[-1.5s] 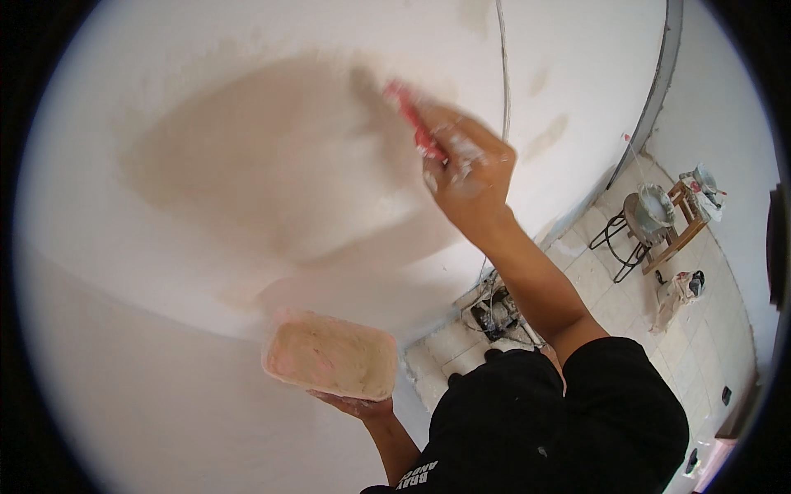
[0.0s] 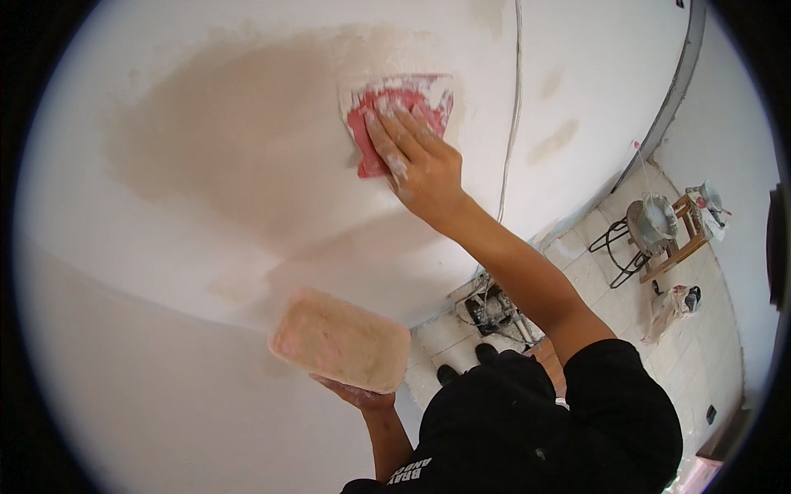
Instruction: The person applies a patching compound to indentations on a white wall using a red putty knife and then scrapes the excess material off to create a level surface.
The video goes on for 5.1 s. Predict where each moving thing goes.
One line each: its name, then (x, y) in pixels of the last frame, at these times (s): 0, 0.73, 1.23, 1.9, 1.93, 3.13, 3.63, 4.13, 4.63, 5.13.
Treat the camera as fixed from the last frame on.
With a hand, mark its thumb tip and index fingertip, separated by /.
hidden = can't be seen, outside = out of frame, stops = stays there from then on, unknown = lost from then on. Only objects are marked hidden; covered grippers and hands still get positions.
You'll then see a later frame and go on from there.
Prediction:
red putty knife: (393, 114) (355, 151) (413, 121) (405, 241) (406, 245) (355, 328) (365, 338) (375, 343) (355, 358) (348, 345)
right hand: (389, 150)/(372, 119) (364, 189)/(338, 144) (430, 149)/(398, 112) (415, 256)/(389, 235) (417, 260)/(390, 239) (409, 324)/(398, 322) (404, 327)/(401, 330) (405, 336)/(397, 331) (395, 347)/(393, 343) (392, 341)/(389, 337)

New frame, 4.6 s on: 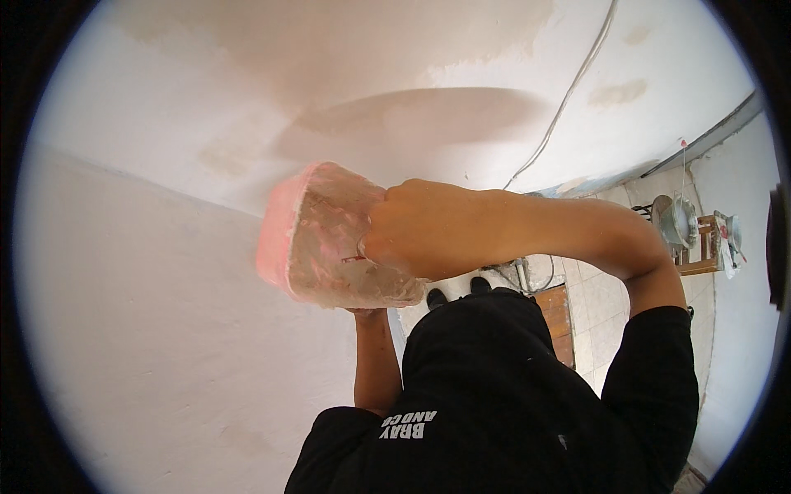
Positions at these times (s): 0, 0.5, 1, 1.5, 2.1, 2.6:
red putty knife: (358, 258) (354, 239) (379, 292) (380, 261) (416, 263) (484, 251)
pink plastic tub of patching compound: (336, 237) (335, 242) (340, 235) (355, 235) (383, 241) (397, 252)
left hand: (357, 290)/(320, 248) (350, 290)/(317, 246) (343, 291)/(316, 245) (343, 287)/(326, 239) (345, 287)/(363, 237) (365, 285)/(383, 240)
right hand: (412, 254)/(410, 248) (414, 244)/(411, 238) (429, 271)/(425, 265) (433, 249)/(428, 246) (430, 261)/(426, 257) (485, 259)/(495, 238)

